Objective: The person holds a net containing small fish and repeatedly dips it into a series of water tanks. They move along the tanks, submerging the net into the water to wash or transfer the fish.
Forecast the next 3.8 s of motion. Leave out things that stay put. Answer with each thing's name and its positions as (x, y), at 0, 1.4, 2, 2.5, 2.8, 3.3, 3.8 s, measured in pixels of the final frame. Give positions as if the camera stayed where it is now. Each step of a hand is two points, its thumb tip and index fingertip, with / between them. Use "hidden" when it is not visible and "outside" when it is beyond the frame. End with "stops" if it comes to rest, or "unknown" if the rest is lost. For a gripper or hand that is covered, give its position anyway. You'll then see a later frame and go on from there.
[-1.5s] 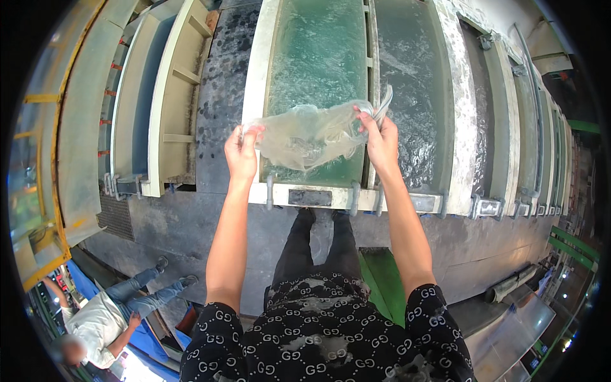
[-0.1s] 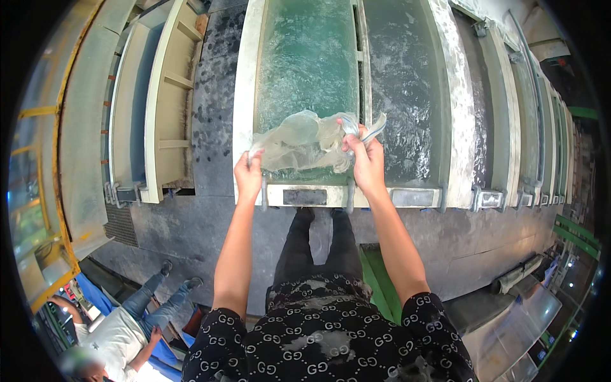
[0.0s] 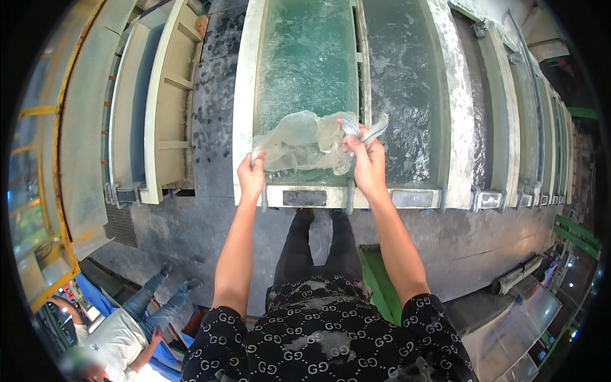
translucent white mesh net: (305, 143) (326, 171) (321, 170) (319, 167) (312, 162) (321, 162) (324, 166)
left hand: (260, 155)/(264, 152) (300, 157)/(293, 153) (287, 166)/(283, 168) (291, 168)/(288, 170) (322, 182)/(314, 167) (311, 174)/(311, 167) (312, 169)/(311, 174)
right hand: (350, 138)/(342, 125) (372, 143)/(365, 142) (360, 150)/(354, 142) (351, 159)/(349, 157) (319, 176)/(320, 177) (360, 192)/(358, 189) (391, 242)/(387, 243)

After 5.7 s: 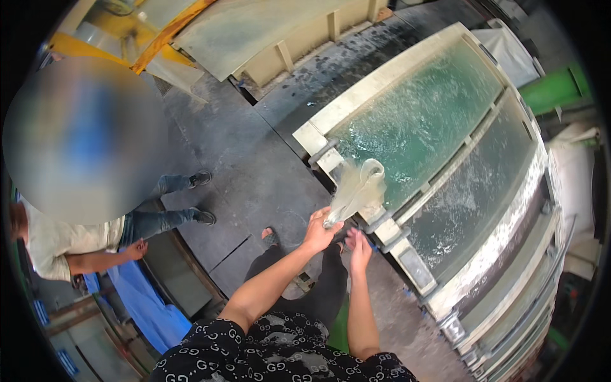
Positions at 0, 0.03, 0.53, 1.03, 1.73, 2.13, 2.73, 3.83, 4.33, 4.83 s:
translucent white mesh net: (356, 189) (357, 191) (347, 198) (346, 197) (343, 195) (340, 192) (335, 193) stops
left hand: (341, 223)/(335, 215) (339, 226)/(334, 217) (311, 246)/(315, 229) (257, 260)/(259, 253) (237, 216)/(243, 215) (230, 213)/(234, 212) (222, 211)/(225, 212) (223, 210)/(226, 211) stops
right hand: (360, 237)/(354, 236) (357, 231)/(349, 230) (318, 228)/(317, 227) (325, 221)/(326, 220) (329, 206)/(337, 205) (327, 207)/(333, 206) stops

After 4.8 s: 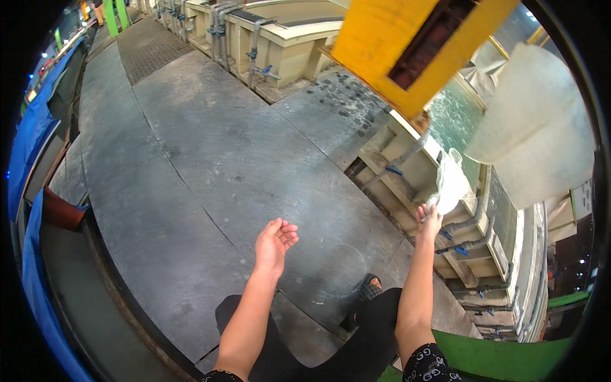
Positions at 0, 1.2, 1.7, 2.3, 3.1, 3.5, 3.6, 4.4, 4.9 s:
translucent white mesh net: (450, 182) (446, 190) (446, 183) (450, 183) (447, 180) (450, 184) (450, 184) (450, 180) (461, 177)
right hand: (434, 205)/(433, 206) (431, 206)/(432, 207) (430, 206)/(435, 209) (430, 204)/(431, 205) (428, 205)/(429, 206) (432, 209)/(432, 209) (433, 210)/(434, 209) (440, 212)/(439, 212) (454, 205)/(451, 208)

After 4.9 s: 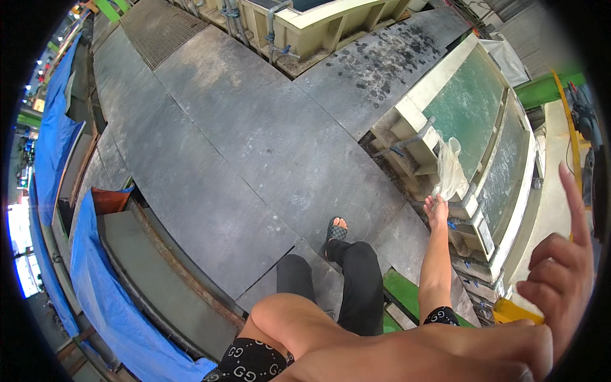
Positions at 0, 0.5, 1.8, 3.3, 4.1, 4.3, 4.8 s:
translucent white mesh net: (450, 170) (450, 168) (451, 168) (452, 161) (453, 157) (450, 158) (456, 154)
right hand: (438, 193)/(438, 193) (440, 193)/(439, 193) (439, 186)/(435, 183) (436, 181)/(433, 184) (433, 176)/(432, 178) (431, 175)/(428, 178) (446, 175)/(441, 182)

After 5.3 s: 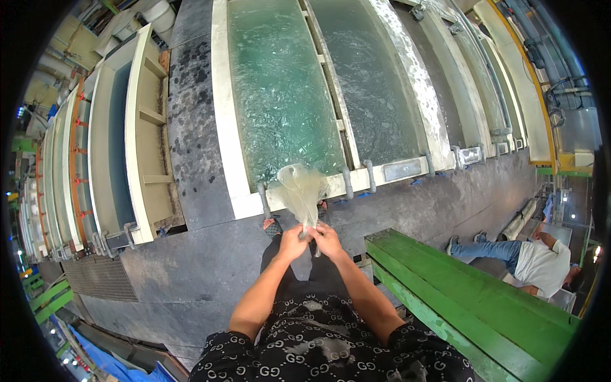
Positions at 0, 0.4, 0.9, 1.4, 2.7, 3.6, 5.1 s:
translucent white mesh net: (302, 191) (309, 169) (298, 163) (296, 161) (289, 153) (305, 156) (344, 120)
left hand: (311, 236)/(310, 226) (276, 186)/(271, 189) (259, 156)/(263, 153) (247, 154)/(253, 155) (194, 174)/(231, 162) (251, 147)/(256, 155) (249, 85)/(256, 100)
right hand: (310, 228)/(310, 226) (345, 177)/(340, 182) (323, 145)/(322, 153) (326, 134)/(325, 147) (335, 132)/(329, 134) (339, 121)/(334, 137) (432, 63)/(421, 81)

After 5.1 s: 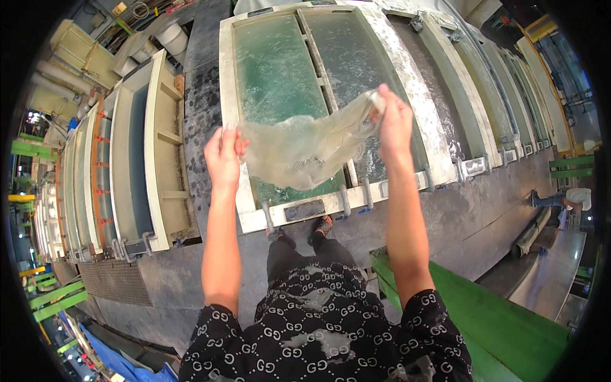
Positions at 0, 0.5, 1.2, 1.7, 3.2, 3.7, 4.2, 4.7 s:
translucent white mesh net: (304, 150) (280, 158) (283, 169) (296, 161) (302, 172) (305, 175) (311, 158) (308, 150)
left hand: (232, 126)/(239, 137) (186, 54)/(197, 69) (127, 37)/(149, 49) (153, 62)/(169, 76) (162, 69)/(181, 84) (158, 65)/(173, 77) (116, 50)/(133, 58) (123, 41)/(140, 49)
right hand: (381, 87)/(372, 106) (436, 26)/(418, 41) (385, 46)/(372, 66) (369, 21)/(358, 47) (385, 42)/(373, 61) (388, 9)/(363, 25) outside outside

